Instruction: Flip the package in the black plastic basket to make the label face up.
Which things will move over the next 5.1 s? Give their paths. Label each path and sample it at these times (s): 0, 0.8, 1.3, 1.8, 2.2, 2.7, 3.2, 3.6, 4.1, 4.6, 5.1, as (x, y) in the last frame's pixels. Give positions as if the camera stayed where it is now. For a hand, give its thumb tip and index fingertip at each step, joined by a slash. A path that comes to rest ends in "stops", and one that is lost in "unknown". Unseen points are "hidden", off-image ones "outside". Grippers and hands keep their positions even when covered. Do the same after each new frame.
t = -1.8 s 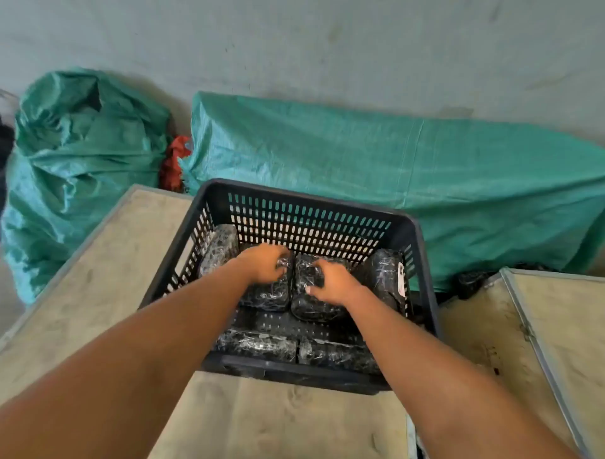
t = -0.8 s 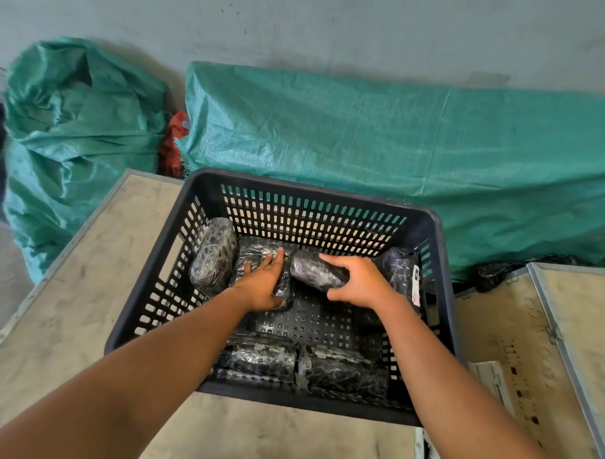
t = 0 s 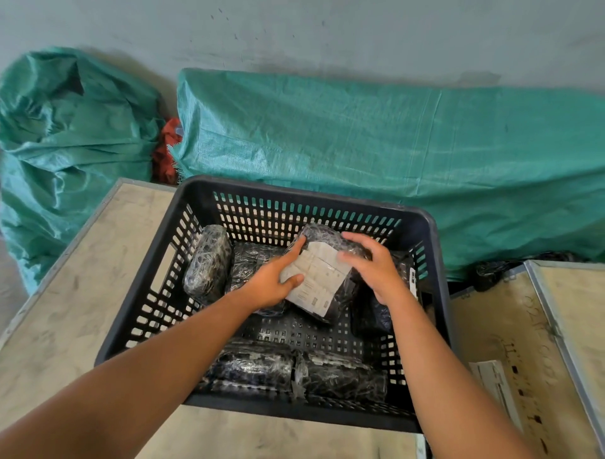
black wrapped package with white label: (326, 273) (324, 281) (322, 290) (325, 333) (325, 333) (325, 333) (325, 333) (325, 333) hidden hidden hidden
black package with red-printed label: (383, 308) (383, 308) (383, 308) (395, 304) (385, 314) (367, 296) (350, 256) (334, 267) (323, 277) (324, 273) (322, 307)
left hand: (303, 277)/(303, 237) (312, 299)/(305, 258) (311, 302)/(300, 268) (308, 314)/(306, 273) (331, 330)/(330, 283) (361, 324)/(343, 247) (320, 252)/(333, 228) (316, 271)/(321, 236) (311, 297)/(308, 257) (309, 294)/(312, 259) (329, 336)/(345, 312)
right hand: (335, 254)/(340, 232) (330, 294)/(334, 250) (337, 300)/(331, 265) (367, 314)/(388, 270) (358, 307)/(371, 268) (388, 263)/(410, 238) (366, 289)/(393, 236) (337, 306)/(362, 245) (332, 308)/(353, 265) (335, 306)/(350, 266) (361, 371)/(355, 352)

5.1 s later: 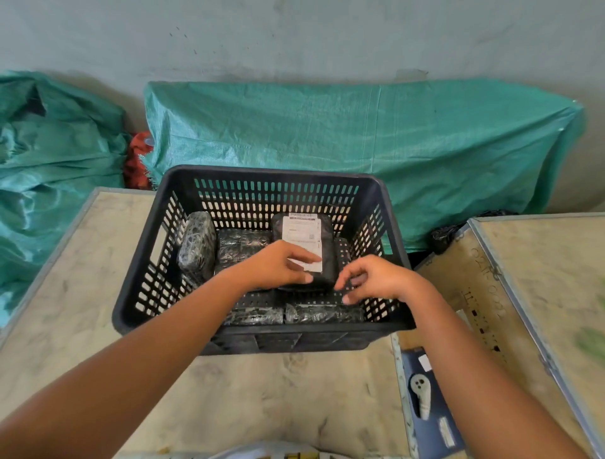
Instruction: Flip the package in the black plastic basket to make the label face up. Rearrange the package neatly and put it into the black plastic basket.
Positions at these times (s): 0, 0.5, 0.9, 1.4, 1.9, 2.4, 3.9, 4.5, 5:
black wrapped package with white label: (323, 311) (319, 300) (318, 295) (315, 244) (322, 220) (312, 231) stops
black wrapped package with white label: (243, 253) (243, 253) (243, 253) (243, 253) (243, 253) (243, 253) (243, 253) (240, 255) (229, 248)
left hand: (311, 279)/(321, 260) (303, 317)/(316, 286) (305, 296)/(317, 277) (287, 222)/(291, 199) (304, 238)/(297, 188) (298, 248)/(289, 206) (174, 243)/(167, 210) (162, 261)/(150, 221) (161, 260)/(150, 219)
right hand: (340, 303)/(333, 288) (336, 297)/(327, 290) (340, 280)/(334, 274) (330, 265)/(331, 238) (337, 235)/(339, 210) (326, 238)/(333, 212) (225, 246)/(233, 211) (250, 292)/(227, 252) (240, 267)/(218, 242)

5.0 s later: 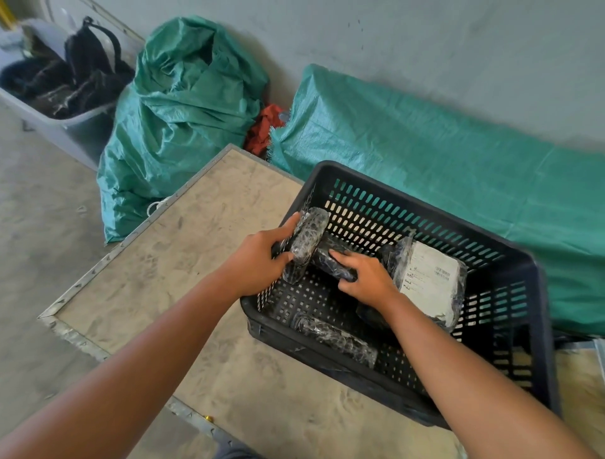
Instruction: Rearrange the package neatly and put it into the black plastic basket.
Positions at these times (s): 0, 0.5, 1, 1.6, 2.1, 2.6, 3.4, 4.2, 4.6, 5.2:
black wrapped package with white label: (336, 257) (358, 266) (420, 271) (387, 236) (363, 255) (355, 260) (351, 265) (349, 288) stops
grey-black bubble-wrapped package: (304, 243) (308, 246) (316, 235) (316, 235) (316, 235) (316, 235) (316, 235) (316, 235) (305, 242) (313, 252)
left hand: (289, 250)/(296, 207) (295, 253)/(297, 210) (382, 250)/(395, 226) (358, 218)/(373, 200) (341, 280)/(353, 227) (328, 279)/(341, 237) (320, 271)/(327, 258) (312, 232)/(319, 201) (291, 249)/(292, 200) (285, 247)/(291, 202)
right hand: (340, 281)/(330, 247) (370, 262)/(364, 235) (445, 235)/(432, 205) (386, 259)/(406, 216) (352, 280)/(373, 236) (348, 282)/(362, 244) (360, 283)/(359, 265) (337, 263)/(345, 239) (284, 252)/(307, 224) (325, 249)/(333, 222)

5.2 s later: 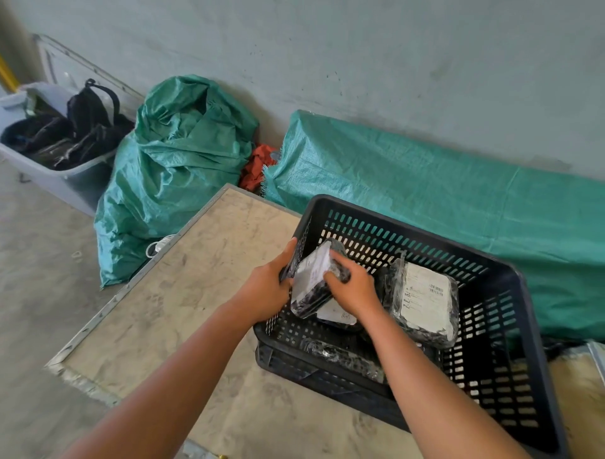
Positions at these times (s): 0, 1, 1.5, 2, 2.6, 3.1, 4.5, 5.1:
grey-black bubble-wrapped package: (316, 278) (372, 262) (368, 272) (357, 279) (366, 282) (374, 297) stops
black wrapped package with white label: (342, 360) (342, 360) (342, 360) (342, 360) (342, 360) (342, 359) (390, 271) (360, 267)
left hand: (289, 275)/(293, 234) (346, 261)/(355, 234) (344, 267)/(355, 243) (333, 316)/(337, 263) (327, 306)/(339, 259) (313, 358)/(334, 341) (371, 244)/(376, 205) (348, 298)/(350, 237)
right hand: (326, 275)/(331, 249) (403, 245)/(414, 230) (363, 283)/(374, 257) (341, 321)/(360, 274) (354, 310)/(368, 276) (370, 383)/(368, 368) (411, 282)/(419, 254) (371, 269)/(376, 245)

